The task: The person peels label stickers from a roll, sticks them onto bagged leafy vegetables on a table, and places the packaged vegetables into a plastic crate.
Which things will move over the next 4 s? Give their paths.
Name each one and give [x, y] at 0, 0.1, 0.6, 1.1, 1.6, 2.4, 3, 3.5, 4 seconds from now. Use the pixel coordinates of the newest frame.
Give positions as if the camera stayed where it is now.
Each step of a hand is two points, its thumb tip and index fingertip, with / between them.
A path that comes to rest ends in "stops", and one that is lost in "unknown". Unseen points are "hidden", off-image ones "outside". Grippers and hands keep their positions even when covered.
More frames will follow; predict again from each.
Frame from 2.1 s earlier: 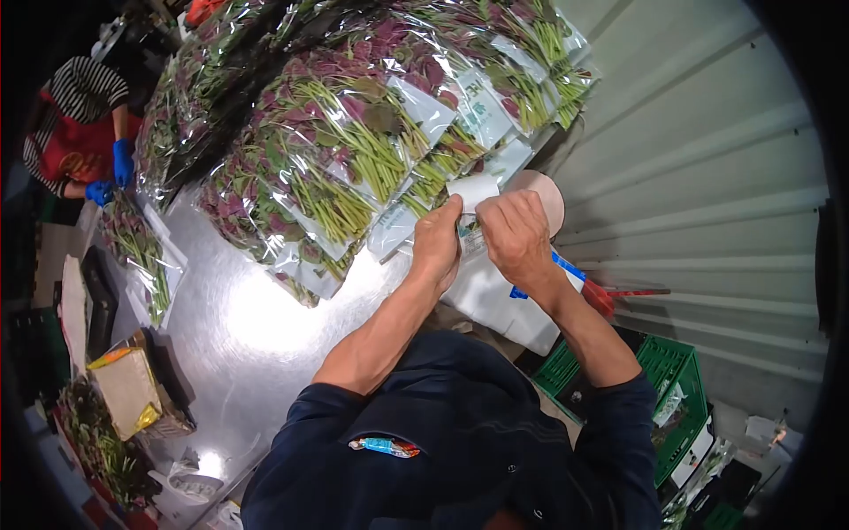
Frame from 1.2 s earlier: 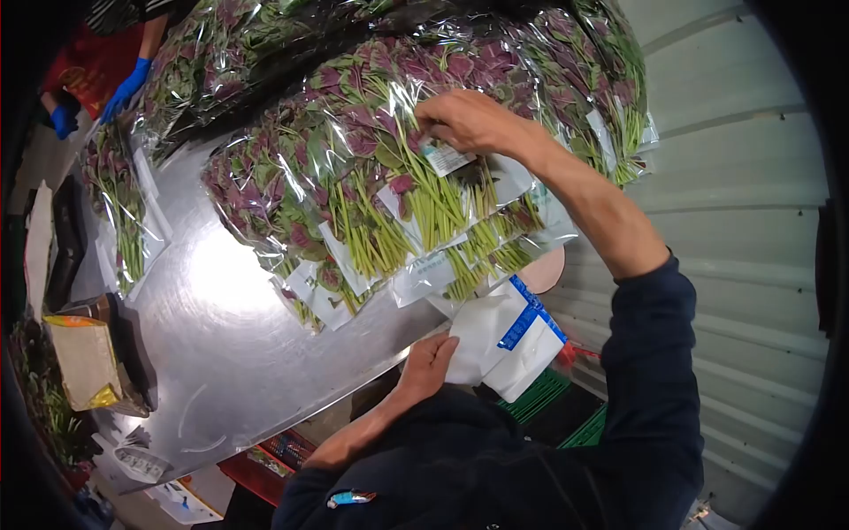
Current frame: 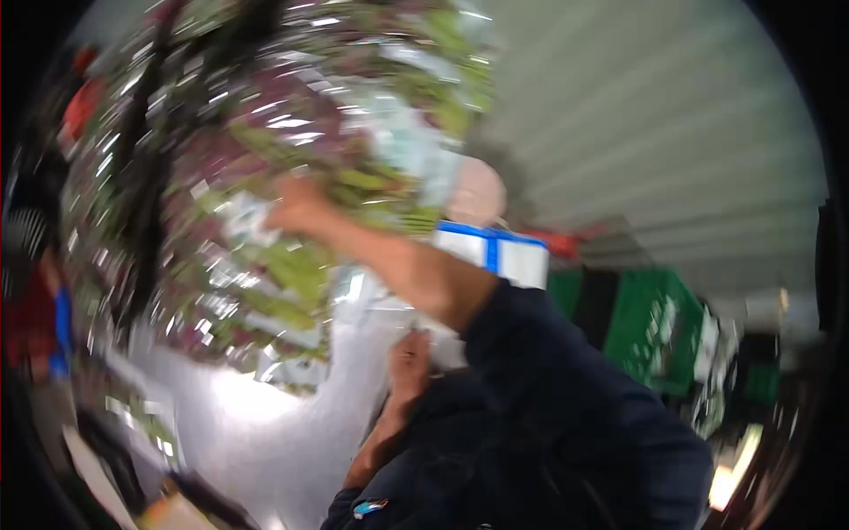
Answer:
white strip of label stickers: [442, 344] [436, 349] [538, 304] [623, 310] [615, 308] [604, 321] [590, 319] [600, 308] [603, 287]
bag of purple leafy vegetables: [259, 225] [256, 227] [540, 196] [724, 334] [654, 335] [643, 350] [627, 353] [626, 360] [681, 332]
left hand: [424, 335]/[425, 351] [421, 333]/[423, 345] [549, 267]/[541, 263] [635, 294]/[624, 294] [625, 295]/[614, 299] [609, 312]/[601, 321] [594, 313]/[585, 322] [601, 308]/[593, 317] [602, 272]/[598, 271]
right hand: [269, 227]/[283, 201] [274, 226]/[282, 207] [628, 312]/[631, 294] [734, 358]/[738, 354] [682, 385]/[684, 376] [630, 343]/[630, 340] [655, 356]/[654, 358] [649, 362]/[650, 364] [689, 297]/[691, 284]

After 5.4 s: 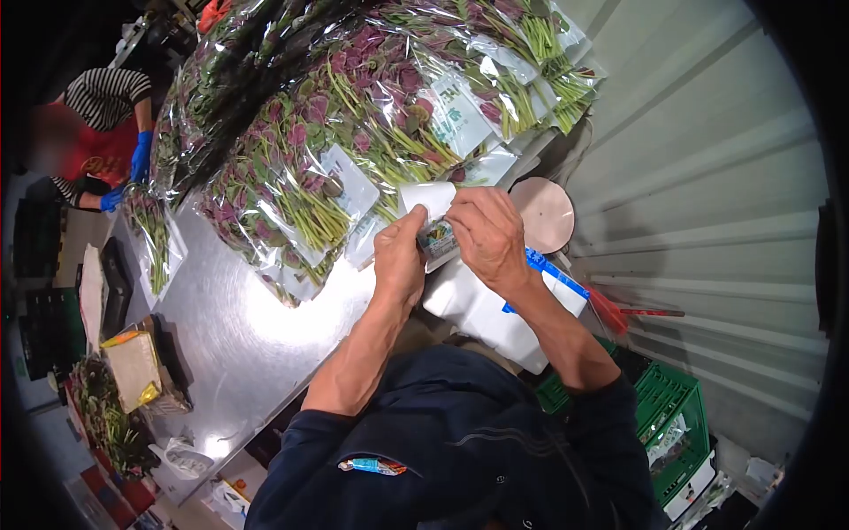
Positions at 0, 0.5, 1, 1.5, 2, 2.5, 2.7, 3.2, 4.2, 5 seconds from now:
white strip of label stickers: [430, 212] [461, 231] [449, 231] [415, 257] [391, 272] [391, 276] [393, 274] [389, 276] [587, 398] [607, 402]
bag of purple leafy vegetables: [401, 113] [401, 113] [401, 113] [401, 113] [401, 113] [401, 113] [401, 113] [401, 113] [678, 468] [659, 499]
printed label sticker: [438, 236] [471, 256] [459, 207] [445, 153] [377, 101] [381, 97] [384, 94] [414, 122] hidden hidden
left hand: [417, 205]/[433, 213] [445, 225]/[456, 229] [426, 227]/[439, 226] [397, 259]/[401, 279] [380, 281]/[392, 292] [380, 280]/[384, 296] [378, 277]/[387, 289] [380, 277]/[386, 289] [592, 387]/[582, 389] [618, 396]/[605, 398]
right hand: [458, 219]/[459, 215] [492, 243]/[493, 237] [479, 263]/[474, 255] [459, 123]/[456, 117] [378, 92]/[370, 75] [392, 141]/[392, 98] [400, 138]/[394, 96] [435, 148]/[418, 110] [648, 497]/[662, 484] [654, 508]/[656, 502]

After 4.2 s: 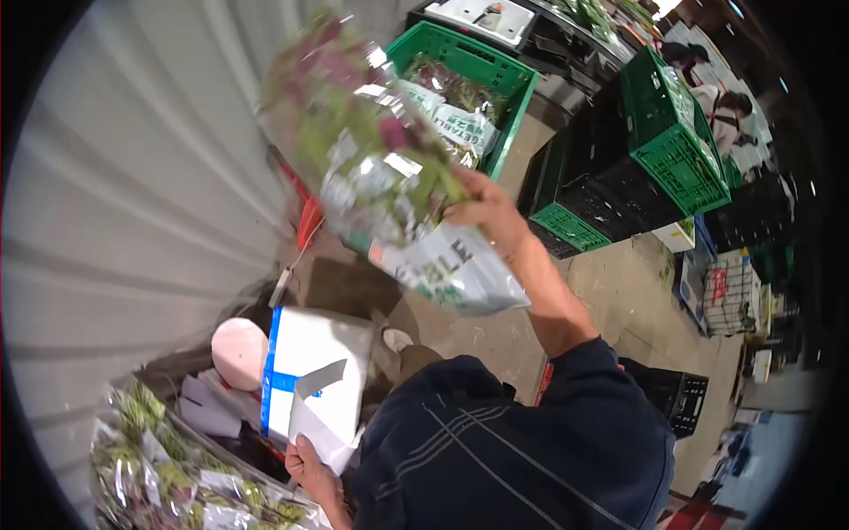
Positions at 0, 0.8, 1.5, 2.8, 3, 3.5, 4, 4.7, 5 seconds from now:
white strip of label stickers: [318, 417] [319, 376] [319, 372] [346, 329] [341, 325] [329, 357] [334, 378] [249, 511] outside
bag of purple leafy vegetables: [385, 172] [487, 99] [565, 108] [517, 117] [469, 83] [407, 92] [447, 109] [407, 158] [407, 158]
printed label sticker: hidden hidden hidden hidden hidden hidden hidden [258, 509] outside
left hand: [298, 439]/[309, 434] [299, 389]/[311, 394] [293, 387]/[320, 388] [329, 332]/[333, 345] [325, 331]/[333, 337] [321, 364]/[325, 377] [318, 379]/[326, 391] [219, 529]/[219, 515] outside
right hand: [446, 222]/[427, 179] [504, 97]/[497, 94] [586, 114]/[582, 103] [548, 113]/[542, 103] [492, 85]/[485, 81] [389, 114]/[417, 111] [443, 132]/[447, 127] [268, 500]/[246, 494] [264, 524]/[252, 520]

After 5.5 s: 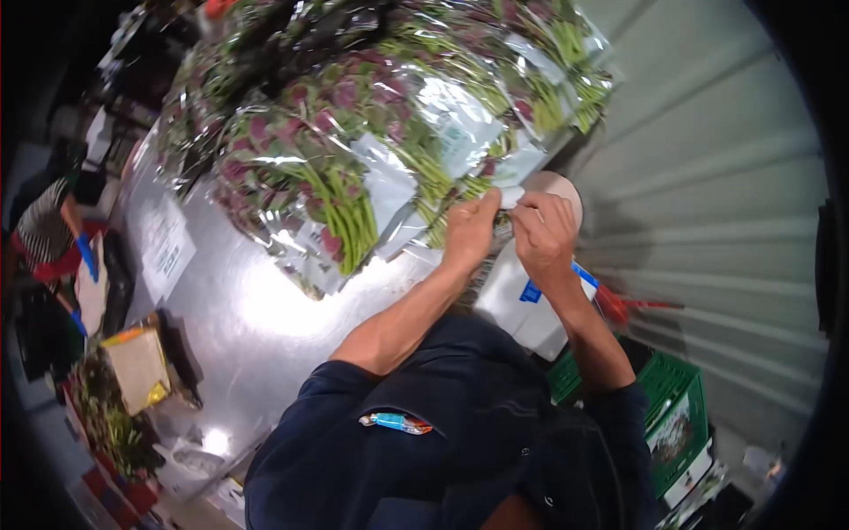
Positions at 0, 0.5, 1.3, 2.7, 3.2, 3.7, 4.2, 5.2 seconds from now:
white strip of label stickers: [505, 209] [509, 243] [455, 295] [399, 342] [452, 361] [550, 387] [595, 392] [533, 291]
bag of purple leafy vegetables: [325, 188] [325, 188] [325, 188] [323, 185] [455, 198] [671, 453] [677, 430] hidden
printed label sticker: [523, 250] [510, 240] hidden hidden hidden [684, 453] hidden hidden
left hand: [490, 189]/[491, 222] [494, 205]/[506, 220] [424, 247]/[441, 255] [398, 306]/[390, 320] [462, 339]/[453, 351] [570, 374]/[554, 377] [607, 380]/[593, 382] [520, 238]/[530, 251]
right hand: [518, 213]/[517, 210] [533, 233]/[532, 228] [490, 311]/[483, 310] [301, 192]/[313, 132] [427, 212]/[450, 175] [689, 459]/[689, 473] [657, 425]/[665, 430] [536, 288]/[549, 271]

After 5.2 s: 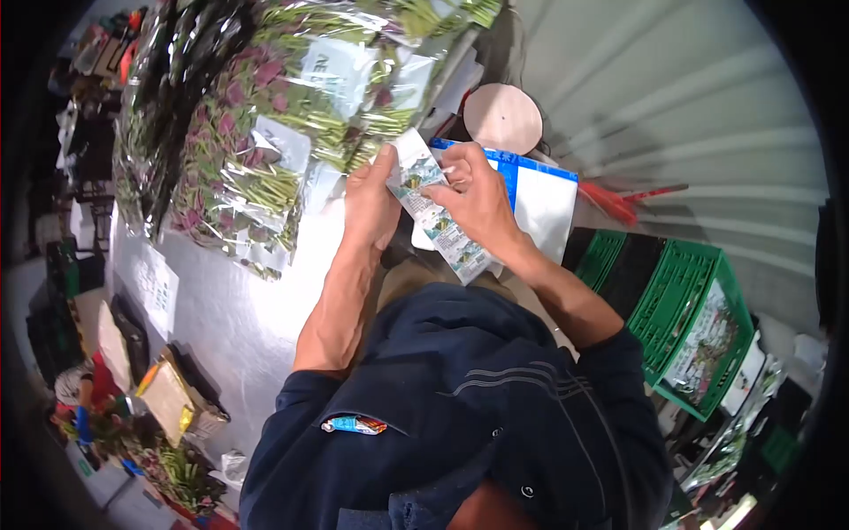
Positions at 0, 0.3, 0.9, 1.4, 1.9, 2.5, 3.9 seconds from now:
white strip of label stickers: [427, 192] [350, 165] [339, 199] [335, 234] [336, 259] [354, 266] [597, 305]
bag of purple leafy vegetables: [241, 179] [241, 179] [241, 179] [241, 179] [241, 179] [241, 179] [705, 324]
printed label sticker: [421, 179] [373, 189] [276, 217] [222, 180] [217, 170] [222, 159] hidden
left hand: [380, 140]/[405, 150] [340, 144]/[346, 177] [298, 184]/[316, 189] [329, 227]/[337, 249] [332, 245]/[335, 265] [344, 241]/[350, 254] [606, 297]/[596, 301]
right hand: [432, 187]/[442, 163] [357, 164]/[353, 154] [299, 204]/[283, 205] [212, 171]/[209, 171] [234, 208]/[217, 178] [235, 177]/[214, 156] [745, 332]/[747, 325]

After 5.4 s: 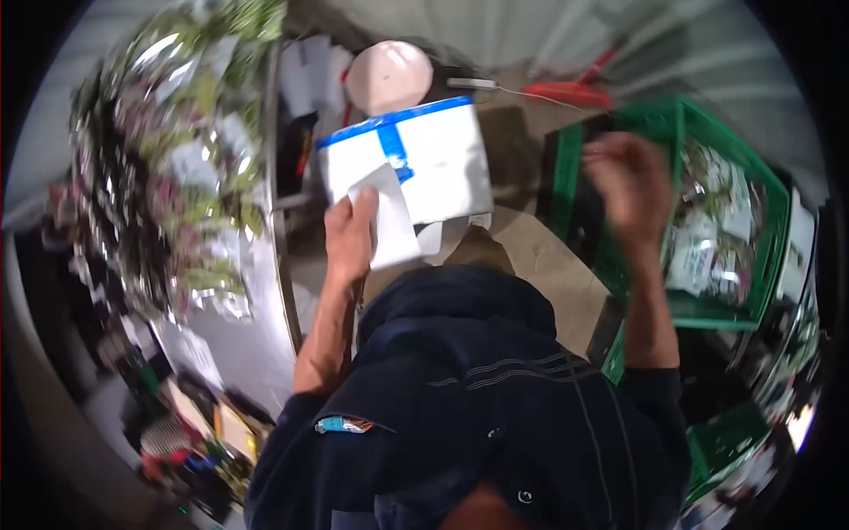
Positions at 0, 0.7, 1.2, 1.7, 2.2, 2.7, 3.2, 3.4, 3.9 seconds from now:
white strip of label stickers: [387, 219] [228, 256] [209, 250] [211, 252] [214, 259] [258, 275] [259, 288] [267, 306] hidden
printed label sticker: hidden [226, 253] [222, 256] [219, 259] [223, 268] [181, 313] [189, 301] [192, 289] [194, 286]
left hand: [370, 191]/[382, 196] [212, 235]/[230, 244] [208, 243]/[227, 261] [211, 248]/[226, 263] [222, 251]/[232, 253] [253, 277]/[268, 284] [255, 290]/[269, 297] [253, 290]/[260, 286] [252, 295]/[247, 287]
right hand: [593, 170]/[602, 143] [217, 237]/[205, 237] [207, 249]/[201, 248] [213, 250]/[207, 250] [205, 270]/[201, 272] [170, 304]/[170, 303] [190, 296]/[173, 296] [216, 318]/[193, 297] [207, 298]/[195, 292]

